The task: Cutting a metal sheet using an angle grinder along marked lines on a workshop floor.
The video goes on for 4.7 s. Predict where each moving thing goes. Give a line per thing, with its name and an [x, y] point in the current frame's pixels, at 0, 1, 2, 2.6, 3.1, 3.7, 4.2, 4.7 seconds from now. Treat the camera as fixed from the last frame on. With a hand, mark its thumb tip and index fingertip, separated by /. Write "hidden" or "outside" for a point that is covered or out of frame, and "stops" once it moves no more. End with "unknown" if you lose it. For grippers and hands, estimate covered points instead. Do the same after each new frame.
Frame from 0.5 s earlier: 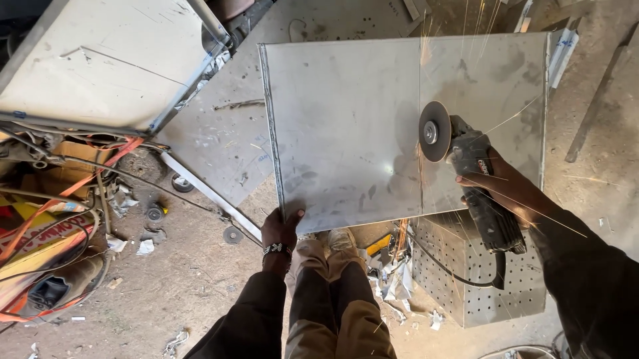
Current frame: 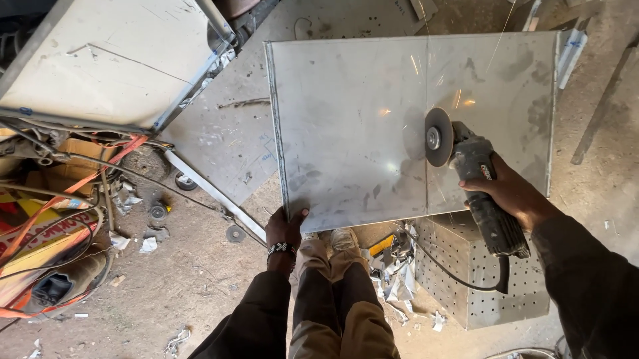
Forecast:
angle grinder: [479, 179] [484, 159] [485, 162] [480, 166] [484, 155] [486, 136] [484, 151] [484, 151]
right hand: [462, 184]/[466, 157] [465, 165]/[469, 134] [468, 164]/[476, 133] [463, 170]/[471, 139] [466, 156]/[470, 141] [468, 137]/[471, 118] [466, 154]/[473, 126] [466, 152]/[470, 127]

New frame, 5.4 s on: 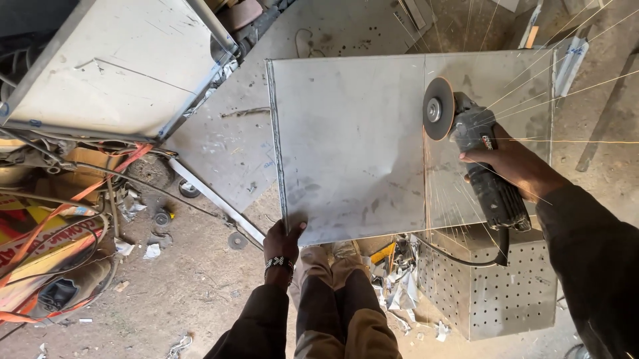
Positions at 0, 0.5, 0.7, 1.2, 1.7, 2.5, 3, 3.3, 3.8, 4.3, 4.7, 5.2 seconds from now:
angle grinder: [481, 155] [482, 158] [482, 154] [479, 151] [481, 131] [475, 149] [482, 126] [473, 140] [481, 126] [482, 118] [484, 115] [482, 111]
right hand: [462, 156]/[466, 139] [461, 158]/[469, 126] [461, 155]/[466, 128] [458, 151]/[465, 126] [464, 134]/[465, 112] [455, 148]/[463, 123] [462, 131]/[469, 109] [456, 140]/[458, 117] [464, 130]/[467, 105] [464, 119]/[471, 93] [465, 116]/[468, 94] [463, 113]/[470, 96]

